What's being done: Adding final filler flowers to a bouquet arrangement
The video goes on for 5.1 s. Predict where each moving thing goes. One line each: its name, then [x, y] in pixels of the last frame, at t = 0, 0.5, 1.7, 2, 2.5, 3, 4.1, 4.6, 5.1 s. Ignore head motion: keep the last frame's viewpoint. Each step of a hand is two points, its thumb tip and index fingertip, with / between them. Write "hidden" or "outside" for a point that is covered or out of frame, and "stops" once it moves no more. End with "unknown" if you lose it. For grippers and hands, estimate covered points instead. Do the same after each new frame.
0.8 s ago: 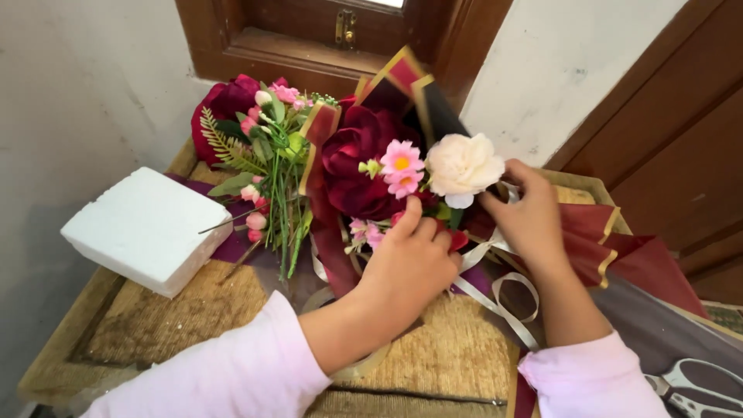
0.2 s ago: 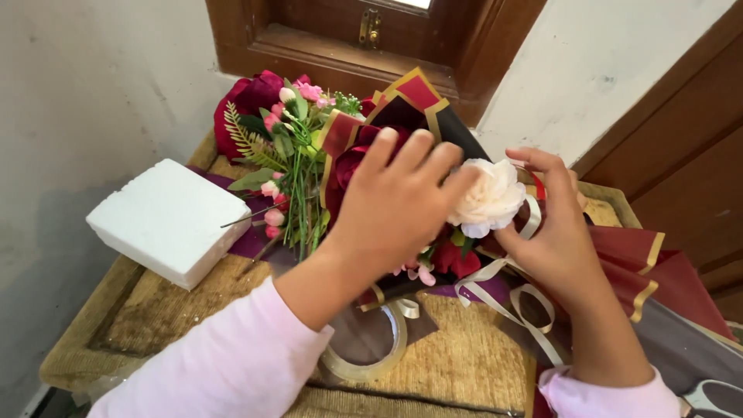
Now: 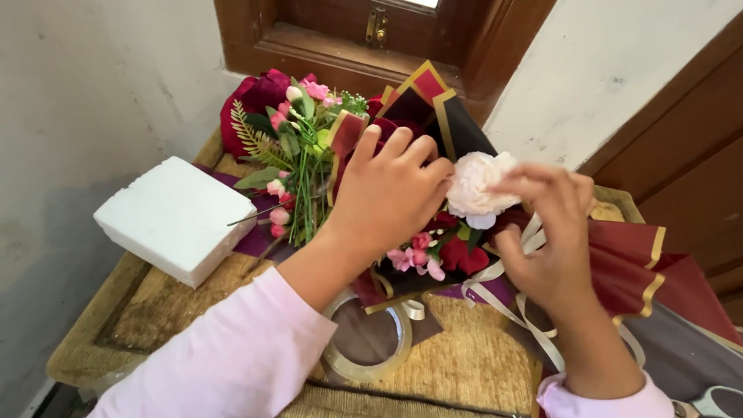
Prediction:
left hand: [451, 177]/[441, 173] [422, 183]/[429, 169] [397, 187]/[396, 210] [415, 183]/[417, 210] [427, 189]/[433, 200] [423, 212]/[423, 222] [417, 176]/[419, 172] [395, 198]/[392, 186] [378, 194]/[368, 190]
right hand: [515, 223]/[494, 193] [465, 221]/[446, 216] [470, 207]/[468, 200] [507, 213]/[502, 218] [485, 218]/[489, 208] [493, 217]/[495, 213] [489, 198]/[490, 197] [465, 216]/[465, 216] [456, 225]/[454, 224]

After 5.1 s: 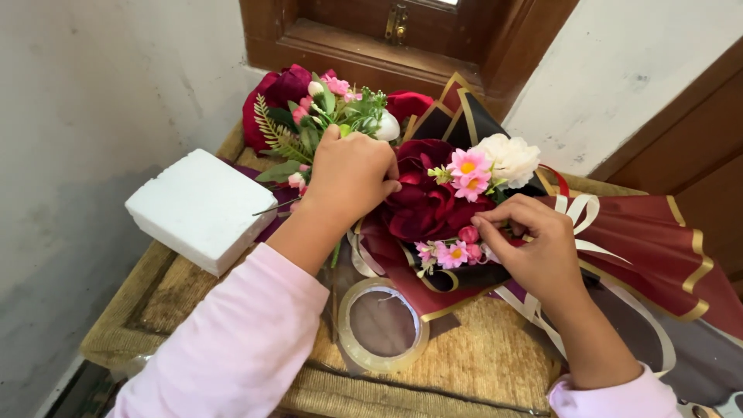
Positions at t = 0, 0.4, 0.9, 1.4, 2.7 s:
left hand: [396, 188]/[386, 184] [396, 201]/[386, 197] [394, 198]/[383, 196] [397, 189]/[386, 188] [427, 232]/[422, 237]
right hand: [476, 220]/[474, 218] [470, 227]/[466, 224] [464, 234]/[461, 231] [462, 236]/[462, 234] [466, 238]/[466, 238]

